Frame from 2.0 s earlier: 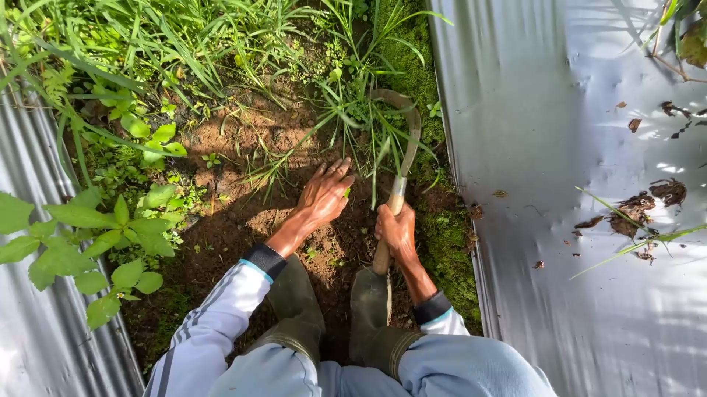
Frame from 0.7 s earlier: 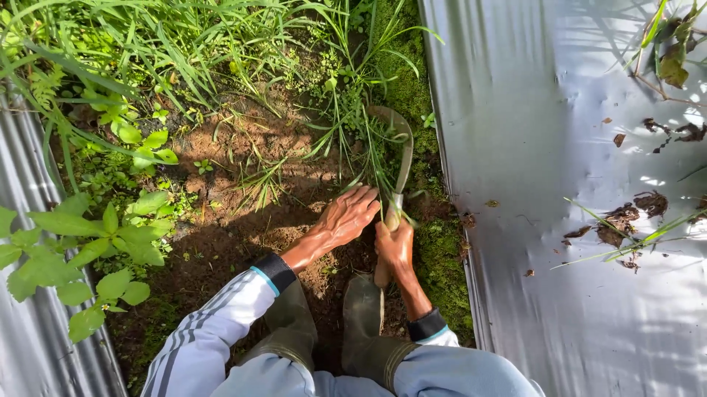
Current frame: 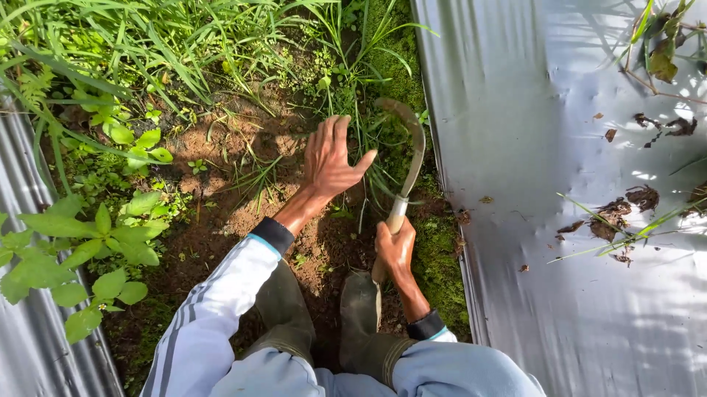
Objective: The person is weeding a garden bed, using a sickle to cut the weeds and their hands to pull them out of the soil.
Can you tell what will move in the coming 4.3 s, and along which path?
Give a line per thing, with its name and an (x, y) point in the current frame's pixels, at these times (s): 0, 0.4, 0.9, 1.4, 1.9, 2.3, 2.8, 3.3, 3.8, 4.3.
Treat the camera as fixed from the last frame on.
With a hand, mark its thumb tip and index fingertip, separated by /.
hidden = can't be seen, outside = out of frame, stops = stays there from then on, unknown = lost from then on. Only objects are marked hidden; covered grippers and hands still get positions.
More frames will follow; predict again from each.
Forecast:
sickle with wooden handle: (404, 193) (407, 180) (407, 193) (395, 178) (409, 194) (404, 189) (394, 196) (391, 178) (405, 189) (382, 191)
bunch of grassy weeds: (356, 124) (345, 121) (334, 124) (332, 122) (343, 114) (345, 108) (329, 120) (328, 119) (324, 121) (298, 119)
left hand: (374, 152)/(349, 119) (349, 152)/(342, 133) (325, 136)/(331, 132) (323, 133)/(329, 120) (369, 131)/(366, 121) (345, 129)/(346, 130) (345, 145)/(324, 128) (321, 135)/(326, 133) (314, 130)/(319, 127) (287, 138)/(286, 147)
right hand: (381, 223)/(383, 226) (387, 209)/(389, 210) (384, 229)/(386, 228) (376, 215)/(379, 219) (384, 227)/(388, 227) (380, 221)/(384, 220) (369, 230)/(370, 234) (369, 214)/(369, 216) (377, 220)/(377, 220) (360, 227)/(360, 228)

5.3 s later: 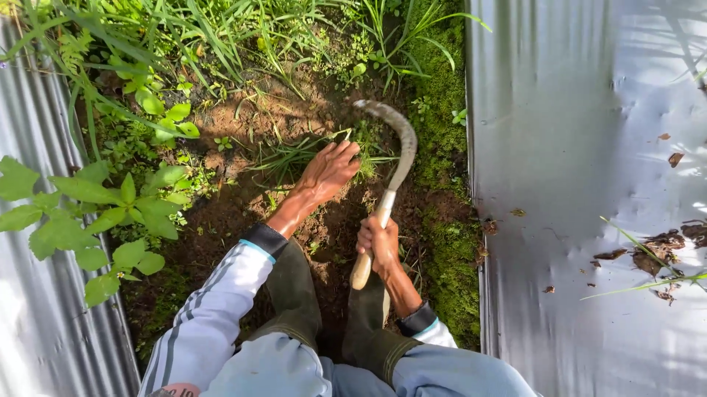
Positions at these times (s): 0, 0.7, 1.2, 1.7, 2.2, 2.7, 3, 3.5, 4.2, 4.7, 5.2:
sickle with wooden handle: (392, 187) (379, 201) (374, 205) (418, 186) (403, 186) (385, 166) (374, 168) (382, 140) (368, 157) (386, 133) (405, 154)
bunch of grassy weeds: (320, 154) (325, 146) (280, 165) (324, 167) (328, 130) (314, 131) (313, 137) (322, 139) (313, 138) (307, 133) (303, 126)
left hand: (345, 170)/(358, 168) (343, 158)/(358, 148) (279, 179)/(283, 171) (325, 175)/(331, 171) (316, 142)/(327, 128) (329, 149)/(323, 129) (325, 148)/(319, 123) (342, 160)/(331, 137) (320, 155)/(322, 150) (305, 149)/(311, 143) (303, 138)/(305, 136)
right hand: (364, 221)/(368, 224) (363, 233)/(366, 244) (377, 228)/(370, 253) (406, 208)/(394, 228) (392, 209)/(377, 225) (378, 190)/(361, 210) (370, 193)/(358, 213) (378, 164)/(363, 187) (365, 177)/(361, 205) (383, 152)/(367, 178) (387, 173)/(382, 191)

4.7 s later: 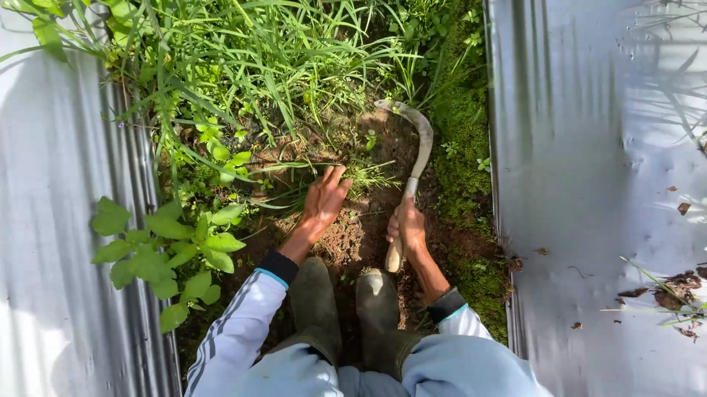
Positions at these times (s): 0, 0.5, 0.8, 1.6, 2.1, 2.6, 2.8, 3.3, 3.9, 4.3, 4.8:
sickle with wooden handle: (414, 176) (432, 196) (438, 189) (433, 180) (449, 189) (413, 207) (432, 185) (410, 182) (408, 177) (394, 182) (418, 151)
long-bladed grass tuft: (411, 90) (411, 90) (411, 90) (419, 106) (420, 138) (396, 156) (387, 155) stops
right hand: (411, 193)/(396, 216) (417, 213)/(410, 229) (421, 205)/(410, 223) (417, 202)/(408, 217) (430, 205)/(417, 218) (403, 226)/(393, 245) (423, 207)/(407, 222) (409, 204)/(390, 220) (406, 193)/(385, 213) (392, 203)/(377, 222) (410, 169)/(392, 183)

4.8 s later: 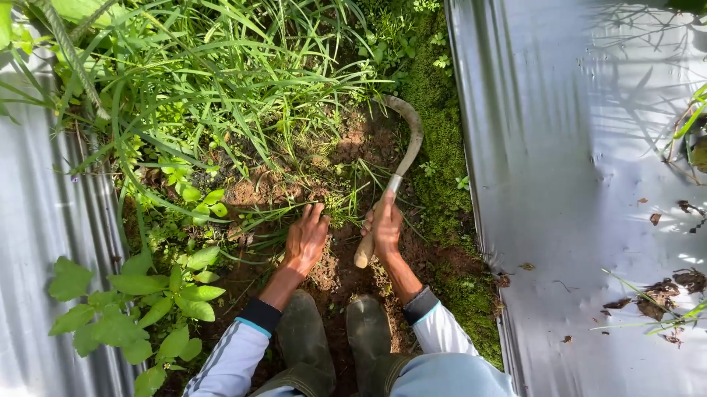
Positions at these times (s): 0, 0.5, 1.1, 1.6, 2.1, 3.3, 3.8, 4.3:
sickle with wooden handle: (399, 174) (403, 175) (393, 177) (396, 167) (401, 150) (393, 162) (376, 205) (396, 200)
long-bladed grass tuft: (368, 182) (368, 182) (368, 182) (368, 182) (368, 182) (368, 182) (358, 177) (304, 219)
right hand: (393, 193)/(376, 208) (395, 197)/(380, 212) (391, 197)/(374, 215) (392, 187)/(374, 203) (392, 171)/(377, 186) (392, 182)/(376, 201) (383, 223)/(372, 247) (396, 218)/(383, 242)

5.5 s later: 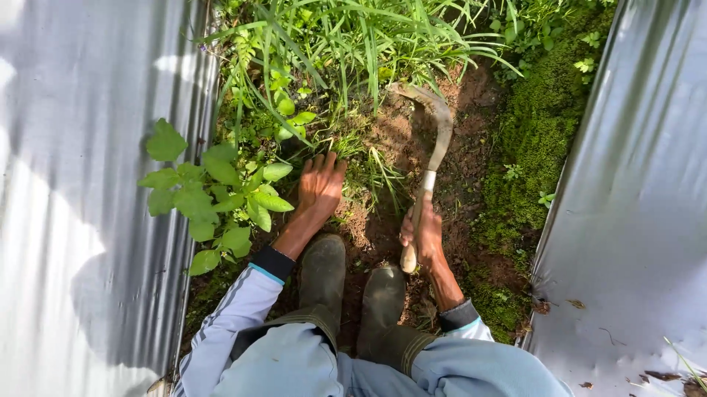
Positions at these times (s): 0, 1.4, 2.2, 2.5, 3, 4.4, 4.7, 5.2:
sickle with wooden handle: (431, 170) (418, 160) (417, 153) (401, 157) (407, 148) (410, 152) (399, 159) (392, 142)
bunch of grassy weeds: (353, 160) (341, 177) stops
left hand: (332, 173)/(343, 165) (325, 203)/(345, 187) (312, 203)/(324, 186) (313, 205)/(323, 191) (313, 202)/(324, 188) (319, 194)/(330, 174) (318, 198)/(329, 174) (317, 202)/(324, 177)
right hand: (426, 198)/(407, 215) (413, 186)/(397, 206) (412, 179)/(398, 201) (394, 183)/(383, 206) (402, 176)/(389, 196) (404, 181)/(393, 201) (393, 185)/(386, 208) (385, 171)/(373, 190)

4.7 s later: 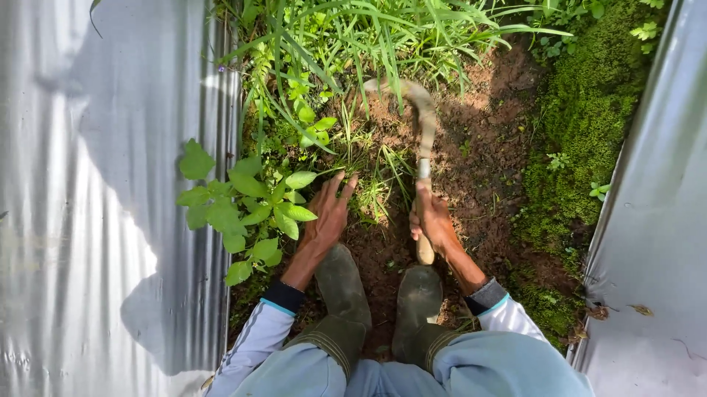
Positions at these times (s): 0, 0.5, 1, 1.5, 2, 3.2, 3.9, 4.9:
sickle with wooden handle: (424, 159) (416, 141) (399, 172) (421, 152) (409, 177) (371, 215) (376, 214) (362, 207)
bunch of grassy weeds: (365, 184) (365, 184) (365, 184) (365, 184) (370, 207) (322, 220) stops
broad-leaved weed plant: (245, 210) (245, 210) (245, 210) (245, 210) (245, 210) (264, 232) (263, 239) (273, 244)
left hand: (345, 202)/(354, 178) (344, 206)/(348, 181) (337, 199)/(345, 172) (339, 188)/(348, 157) (357, 222)/(346, 186) (281, 244)/(276, 240) (281, 254)/(283, 249) (287, 255)/(288, 247)
right hand: (419, 186)/(413, 211) (410, 172)/(398, 193) (408, 196)/(409, 223) (421, 179)/(413, 206) (407, 208)/(406, 219) (373, 244)/(387, 250) (381, 245)/(386, 243) (364, 239)/(375, 246)

